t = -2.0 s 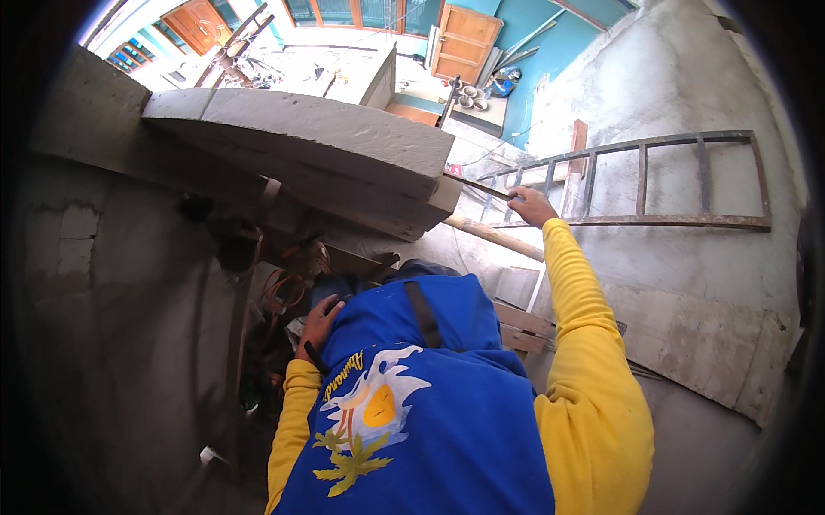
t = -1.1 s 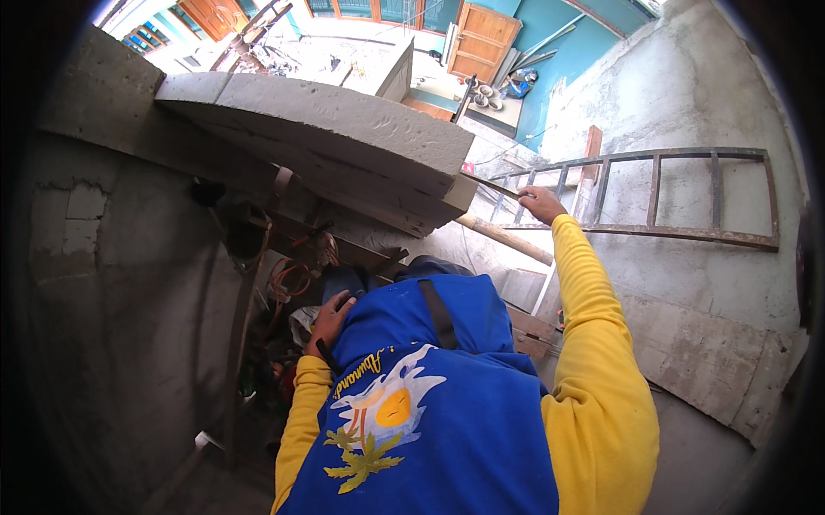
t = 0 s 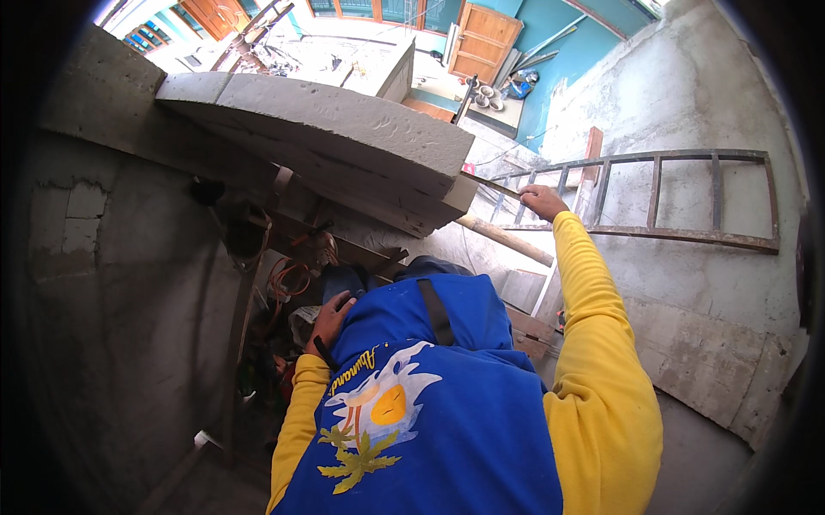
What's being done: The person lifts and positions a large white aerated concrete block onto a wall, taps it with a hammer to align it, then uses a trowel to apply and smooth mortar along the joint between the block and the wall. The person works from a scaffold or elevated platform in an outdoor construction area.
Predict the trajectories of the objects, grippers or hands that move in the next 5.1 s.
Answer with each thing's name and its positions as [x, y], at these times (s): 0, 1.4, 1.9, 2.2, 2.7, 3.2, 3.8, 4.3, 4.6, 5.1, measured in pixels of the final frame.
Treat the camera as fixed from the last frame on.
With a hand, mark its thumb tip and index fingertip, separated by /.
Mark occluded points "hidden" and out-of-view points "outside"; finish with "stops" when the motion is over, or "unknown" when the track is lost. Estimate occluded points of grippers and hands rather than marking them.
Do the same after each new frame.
flat dark metal bar: [496, 188] [497, 188] [495, 185] [520, 177] hidden hidden hidden hidden [400, 224] [333, 229]
right hand: [524, 198]/[522, 194] [522, 199]/[520, 197] [523, 194]/[522, 193] [536, 188]/[535, 190] [520, 236]/[520, 234] [488, 240]/[490, 238] [473, 229]/[476, 227] [460, 228]/[464, 225] [382, 219]/[389, 217] [322, 220]/[330, 229]

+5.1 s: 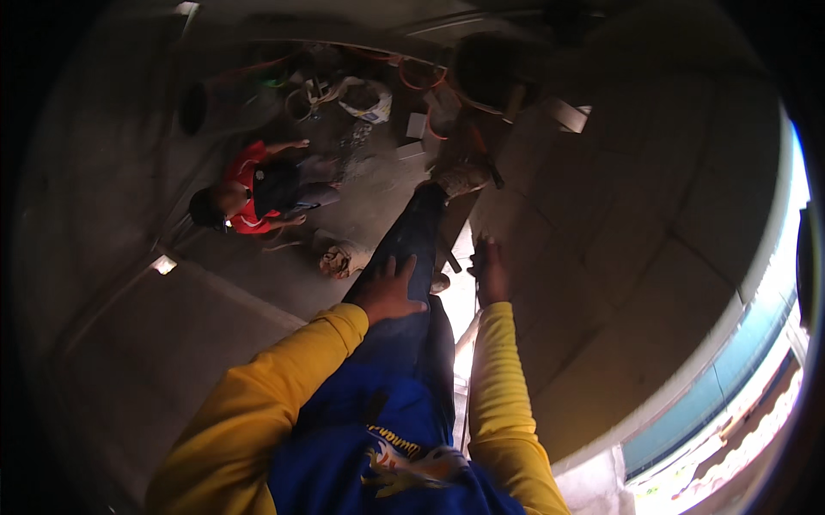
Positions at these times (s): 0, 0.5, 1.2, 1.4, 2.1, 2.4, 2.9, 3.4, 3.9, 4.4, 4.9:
flat dark metal bar: [480, 257] [492, 162] hidden hidden [433, 254] stops
wooden-handled mortar trowel: [521, 88] [521, 88] [521, 88] [521, 88] [521, 88] [512, 66] [509, 191] [595, 197] [649, 108] [601, 199] [585, 279]
left hand: [422, 303]/[410, 258] [402, 276]/[387, 235] [337, 259]/[325, 224] [320, 278]/[308, 245] [316, 288]/[303, 248] [316, 289]/[303, 245] [340, 291]/[327, 246] [392, 279]/[378, 238] stops
right hand: [494, 241]/[481, 241] [475, 160]/[489, 157] [411, 233]/[423, 236] [405, 233]/[419, 233] [449, 106]/[466, 107] [450, 82]/[480, 80] [459, 201]/[480, 207] [562, 202]/[577, 208] [625, 100]/[638, 116] [577, 187]/[589, 200] [555, 264]/[566, 278]

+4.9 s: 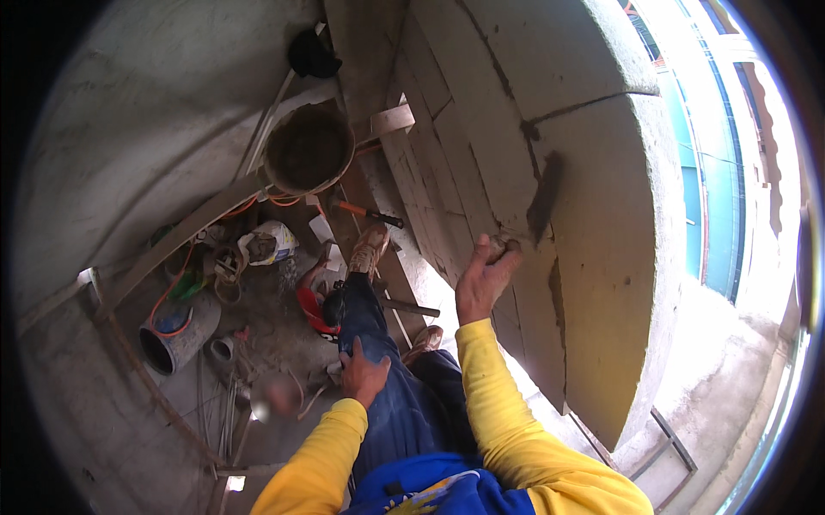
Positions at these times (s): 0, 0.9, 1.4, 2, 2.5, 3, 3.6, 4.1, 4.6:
wooden-handled mortar trowel: [535, 214] [510, 235] [503, 257] [520, 332] [526, 385] [511, 281] [533, 303] [621, 196] [548, 147]
right hand: [482, 236]/[506, 235] [482, 264]/[496, 259] [495, 292]/[495, 287] [509, 364]/[514, 353] [518, 411]/[518, 411] [504, 320]/[504, 311] [529, 356]/[528, 339] [568, 250]/[572, 233] [495, 121]/[511, 141]

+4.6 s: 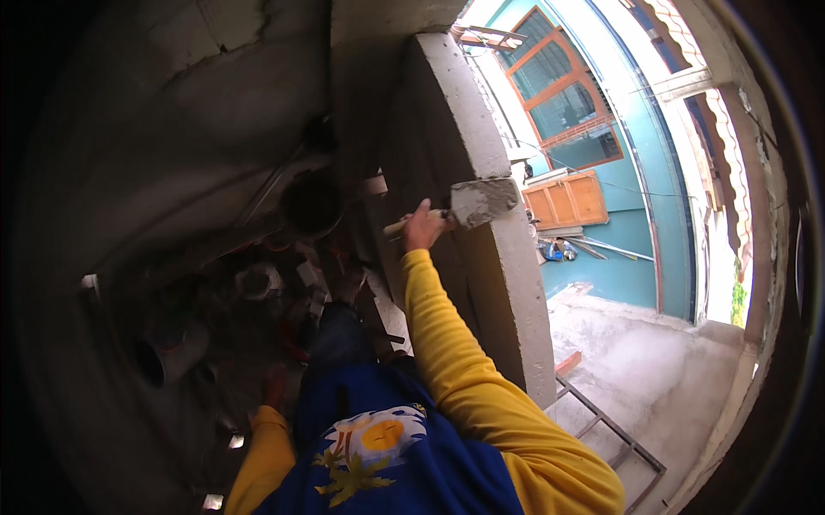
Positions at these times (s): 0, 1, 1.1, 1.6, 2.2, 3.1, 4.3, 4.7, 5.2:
wooden-handled mortar trowel: [464, 209] [511, 220] [533, 221] [529, 219] [474, 233] [458, 227] [431, 213] [403, 124] [404, 114]
left hand: [283, 364]/[282, 363] [280, 315]/[276, 315] [277, 315]/[272, 315] [282, 296]/[277, 296] [281, 292]/[279, 296] [281, 286]/[279, 285] [285, 307]/[286, 309] [288, 341]/[285, 342] [294, 373]/[296, 377]
right hand: [424, 197]/[437, 207] [530, 250]/[537, 243] [546, 248]/[552, 243] [542, 245]/[548, 238] [487, 266]/[491, 258] [466, 261]/[470, 255] [415, 251]/[432, 242] [391, 139]/[408, 135] [382, 139]/[393, 133]

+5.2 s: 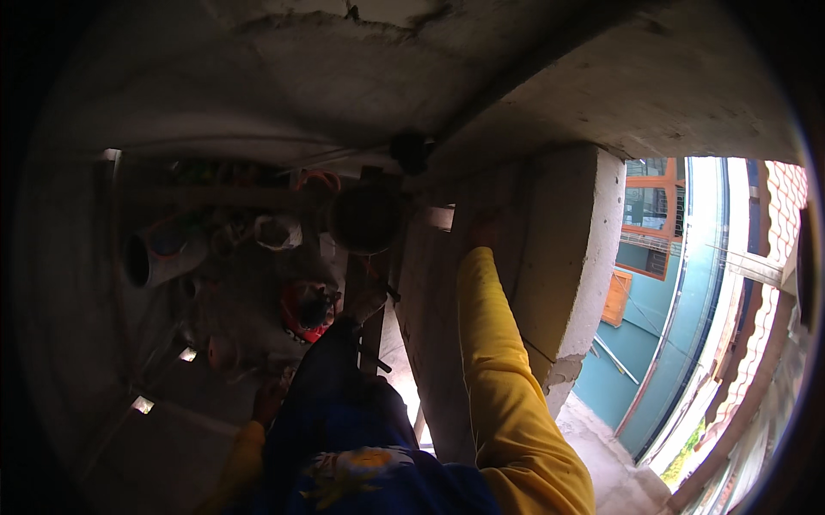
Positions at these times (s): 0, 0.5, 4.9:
wooden-handled mortar trowel: [524, 213] [532, 204] [548, 227]
right hand: [482, 209]/[495, 205] [514, 202]/[518, 204] [549, 244]/[543, 251]

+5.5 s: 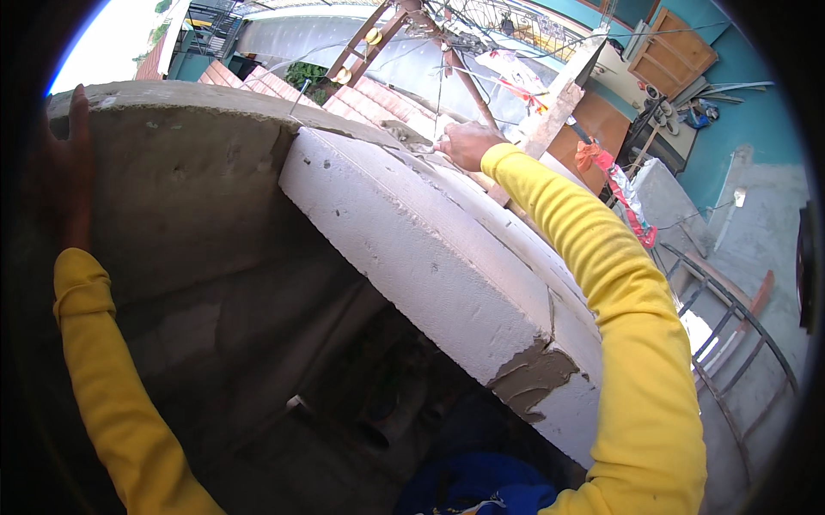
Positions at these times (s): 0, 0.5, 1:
right hand: [435, 146]/[454, 142] [445, 157]/[457, 149] [426, 145]/[436, 142]

